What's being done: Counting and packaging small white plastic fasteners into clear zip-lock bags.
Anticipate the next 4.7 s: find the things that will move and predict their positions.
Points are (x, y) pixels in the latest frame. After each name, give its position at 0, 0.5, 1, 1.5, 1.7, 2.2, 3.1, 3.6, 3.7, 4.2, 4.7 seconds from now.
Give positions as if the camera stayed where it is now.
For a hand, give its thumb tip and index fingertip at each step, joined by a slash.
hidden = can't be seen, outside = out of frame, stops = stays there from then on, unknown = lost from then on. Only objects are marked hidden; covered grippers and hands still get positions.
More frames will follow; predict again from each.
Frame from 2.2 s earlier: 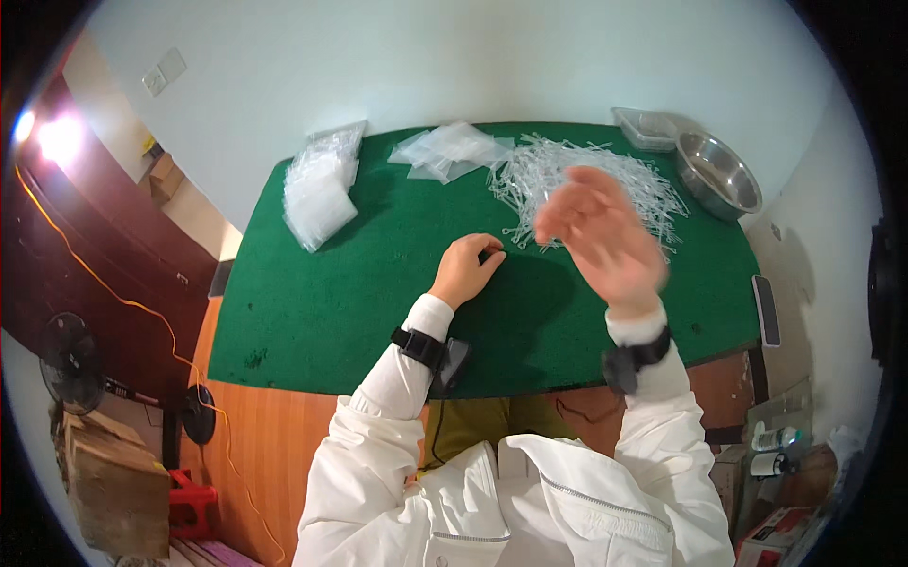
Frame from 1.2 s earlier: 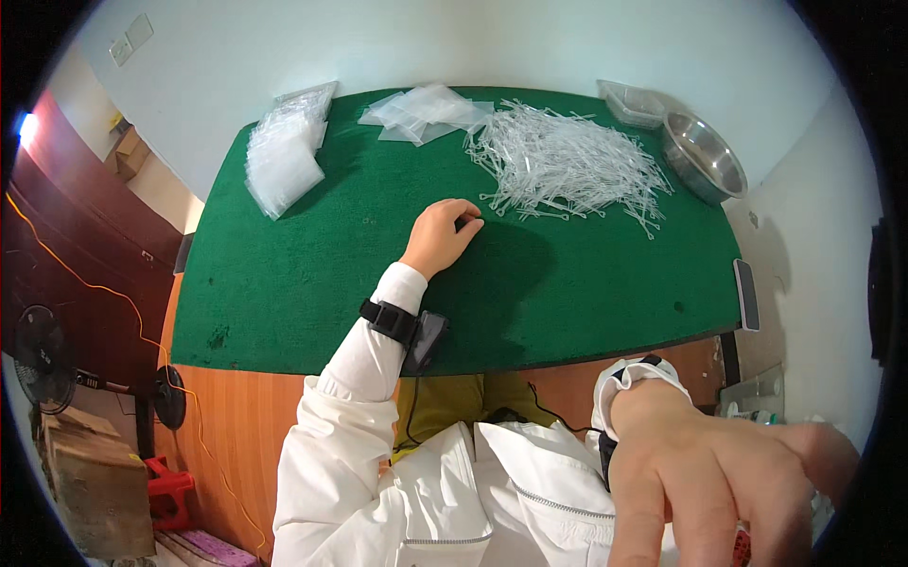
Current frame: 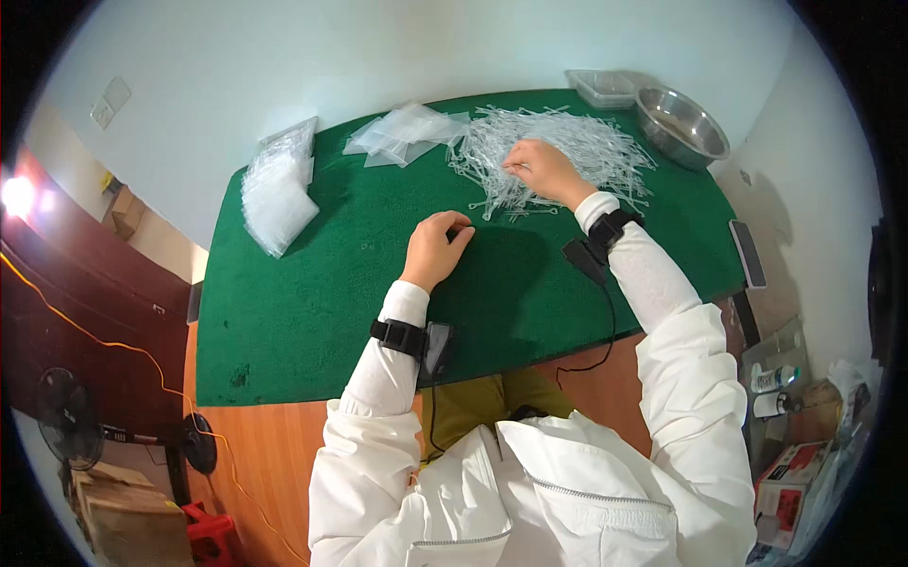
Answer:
white plastic loop fastener: (505, 172) (468, 204) (447, 194) (438, 220) (392, 217) (396, 217) (402, 219) (403, 219) (400, 219) (428, 211) (432, 211)
white plastic loop fastener: hidden hidden hidden hidden hidden hidden (503, 197) (488, 196) (476, 200) (441, 221) (435, 212)
left hand: (469, 233)/(464, 226) (431, 196)/(437, 194) (401, 183)/(440, 178) (413, 195)/(438, 192) (371, 194)/(392, 192) (385, 196)/(402, 199) (391, 200)/(412, 208) (400, 200)/(418, 202) (395, 201)/(412, 198) (420, 195)/(442, 181) (420, 197)/(445, 186)
right hand: (511, 168)/(508, 169) (470, 210)/(468, 211) (459, 213)/(454, 222) (446, 237)/(449, 248) (489, 198)/(487, 196) (517, 194)/(517, 194) (502, 195)/(508, 193) (499, 186)/(497, 186) (497, 186)/(497, 187) (453, 230)/(454, 232) (451, 233)/(454, 235)

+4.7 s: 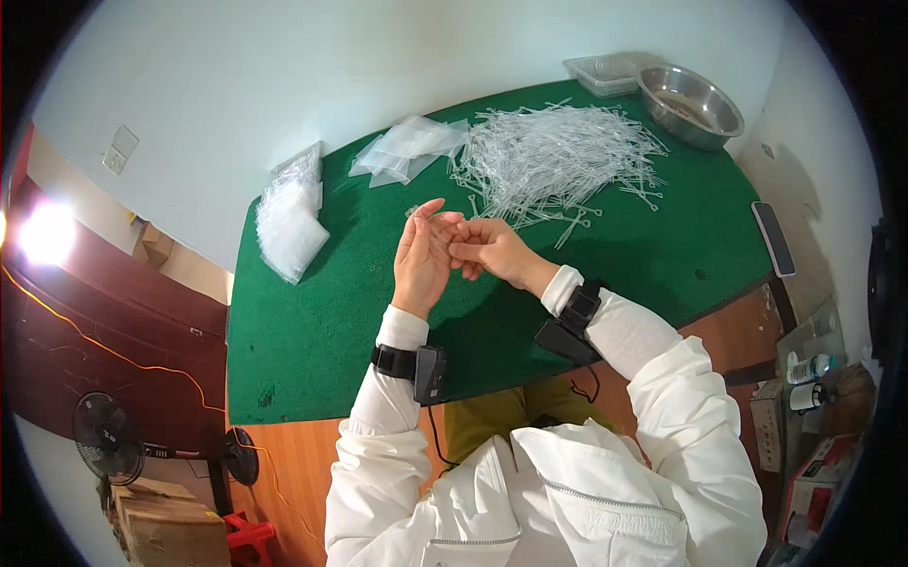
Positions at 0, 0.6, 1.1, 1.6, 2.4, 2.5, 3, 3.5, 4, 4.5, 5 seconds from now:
white plastic loop fastener: (428, 230) (434, 230) (399, 243) (406, 239) (403, 233) (401, 233) (408, 229) (421, 231) (427, 229) (425, 229) (381, 246)
white plastic loop fastener: hidden hidden hidden (476, 226) (474, 236) (468, 231) (456, 199) (428, 231) (431, 232) (427, 231) hidden
left hand: (414, 217)/(440, 203) (425, 221)/(448, 209) (384, 223)/(402, 224) (390, 221)/(408, 226) (390, 218)/(405, 222) (389, 219)/(404, 221) (400, 217)/(417, 209) (409, 219)/(428, 212) (413, 220)/(435, 212) (413, 219)/(428, 217) (361, 225)/(382, 228)
right hand: (452, 249)/(455, 250) (450, 252)/(454, 254) (480, 230)/(474, 218) (486, 234)/(485, 231) (488, 230)/(491, 228) (484, 228)/(488, 225) (478, 207)/(477, 211) (451, 241)/(451, 253) (447, 242)/(455, 256) (447, 247)/(460, 259) (522, 190)/(529, 191)

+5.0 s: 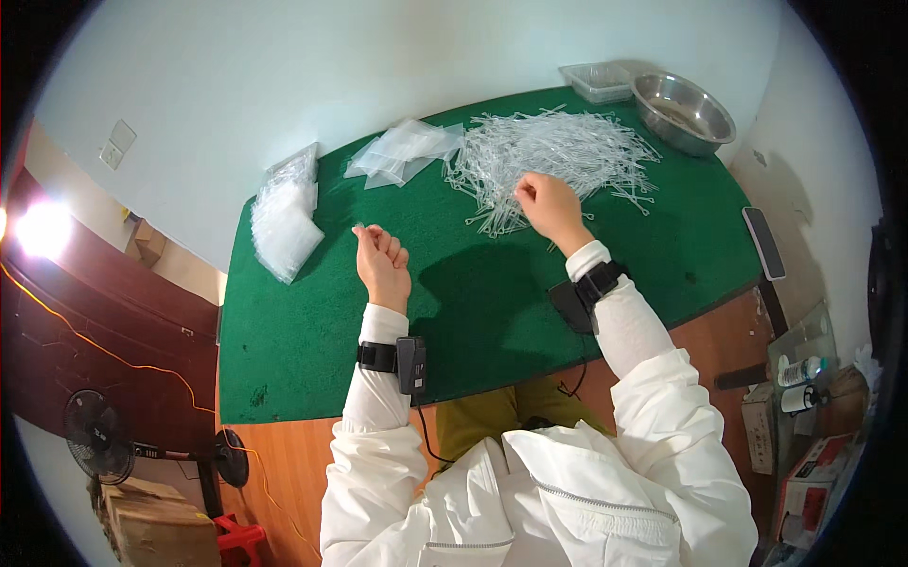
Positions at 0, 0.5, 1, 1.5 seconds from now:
white plastic loop fastener: (376, 247) (393, 241) (402, 238) (404, 237)
white plastic loop fastener: hidden (536, 219) (536, 219) (531, 185)
left hand: (357, 225)/(377, 229) (380, 218)/(401, 220) (390, 219)/(408, 223) (393, 220)/(411, 223)
right hand: (516, 194)/(523, 195) (536, 217)/(538, 212) (544, 219)/(546, 212) (525, 184)/(532, 185)

